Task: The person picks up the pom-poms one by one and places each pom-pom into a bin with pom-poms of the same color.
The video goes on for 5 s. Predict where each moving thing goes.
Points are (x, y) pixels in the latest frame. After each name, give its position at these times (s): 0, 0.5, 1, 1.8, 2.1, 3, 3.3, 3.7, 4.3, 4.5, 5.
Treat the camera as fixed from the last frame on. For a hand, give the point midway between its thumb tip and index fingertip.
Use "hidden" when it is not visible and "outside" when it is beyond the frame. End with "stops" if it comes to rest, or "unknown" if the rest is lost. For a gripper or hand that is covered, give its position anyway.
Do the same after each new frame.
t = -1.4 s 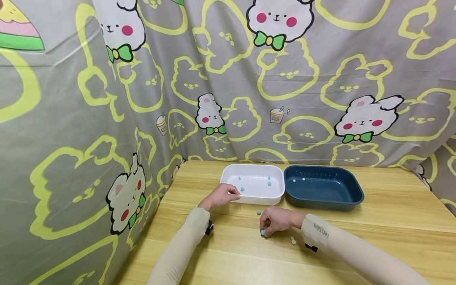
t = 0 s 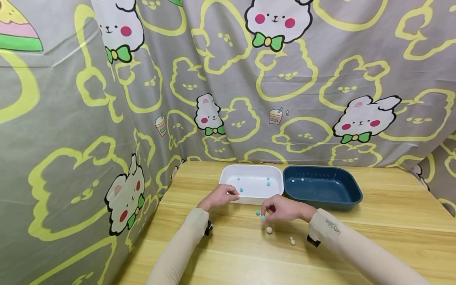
teal pom-pom: (263, 218) (266, 211) (268, 205) (269, 197) (269, 194) (268, 186) (268, 183) (268, 180) (269, 175) stops
right hand: (264, 222) (268, 215) (270, 210) (270, 201) (270, 198) (269, 190) (270, 187) (270, 183) (269, 179) stops

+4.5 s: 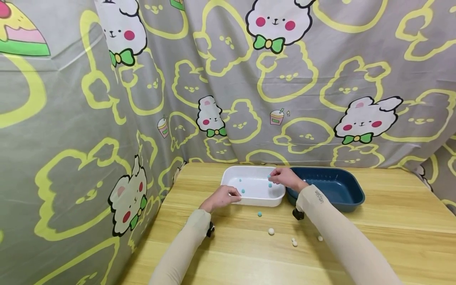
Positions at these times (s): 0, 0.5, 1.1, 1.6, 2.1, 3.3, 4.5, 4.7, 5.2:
right hand: (270, 179) (268, 178) (268, 178) (266, 186) (263, 203) (264, 216) (259, 221) (258, 222) (256, 223)

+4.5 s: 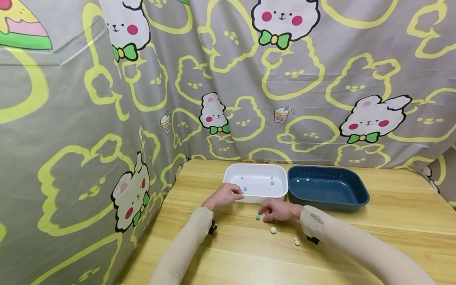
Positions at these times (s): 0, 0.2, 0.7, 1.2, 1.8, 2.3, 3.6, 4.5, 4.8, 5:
teal pom-pom: (257, 217) (257, 217) (258, 219) (260, 220) (262, 217) (263, 212) (273, 187) (272, 177) stops
right hand: (262, 220) (260, 221) (258, 222) (260, 223) (262, 220) (263, 216) (273, 190) (272, 180) stops

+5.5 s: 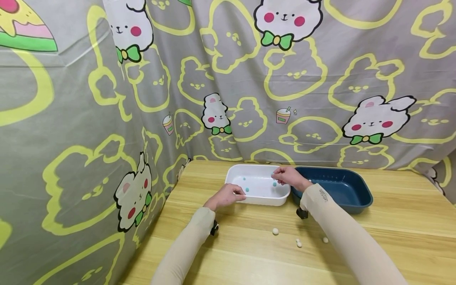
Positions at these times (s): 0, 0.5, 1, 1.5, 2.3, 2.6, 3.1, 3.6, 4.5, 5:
teal pom-pom: (273, 176) (271, 175) (264, 188) stops
left hand: (246, 200) (246, 200) (246, 200) (246, 200) (247, 199) (252, 197) (273, 219) (279, 232) (278, 234) (278, 236)
right hand: (273, 177) (272, 176) (272, 175) (275, 176) (287, 183) (301, 190) (331, 201) (347, 208) stops

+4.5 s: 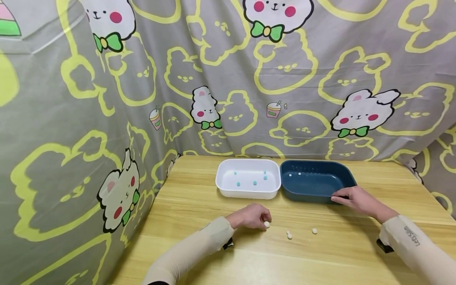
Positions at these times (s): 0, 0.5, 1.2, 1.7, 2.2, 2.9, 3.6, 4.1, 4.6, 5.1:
large white pom-pom: (266, 224) (267, 225) (277, 222) (285, 206) (286, 194) (289, 179) (291, 170) (296, 168) (293, 169) (290, 168)
left hand: (269, 229) (269, 230) (279, 228) (288, 212) (289, 198) (293, 182) (295, 172) (299, 171) (295, 171) (292, 172)

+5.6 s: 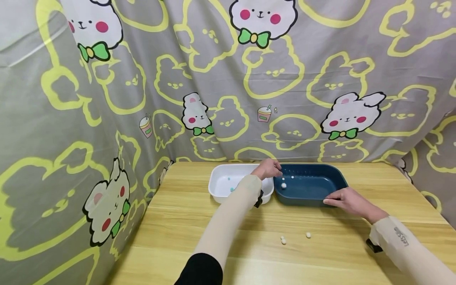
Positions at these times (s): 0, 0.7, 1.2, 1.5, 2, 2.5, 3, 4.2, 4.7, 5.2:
tiny white pom-pom: (282, 237) (282, 237) (282, 237) (282, 237) (282, 237) (281, 238) (277, 231) (277, 209) (276, 196) (278, 187)
small white pom-pom: (284, 241) (284, 241) (284, 241) (284, 241) (284, 241) (283, 241) (279, 235) stops
left hand: (283, 173) (285, 193) (284, 225) (284, 234) (284, 241) (283, 242) (279, 236) (280, 212) (279, 199) (281, 189)

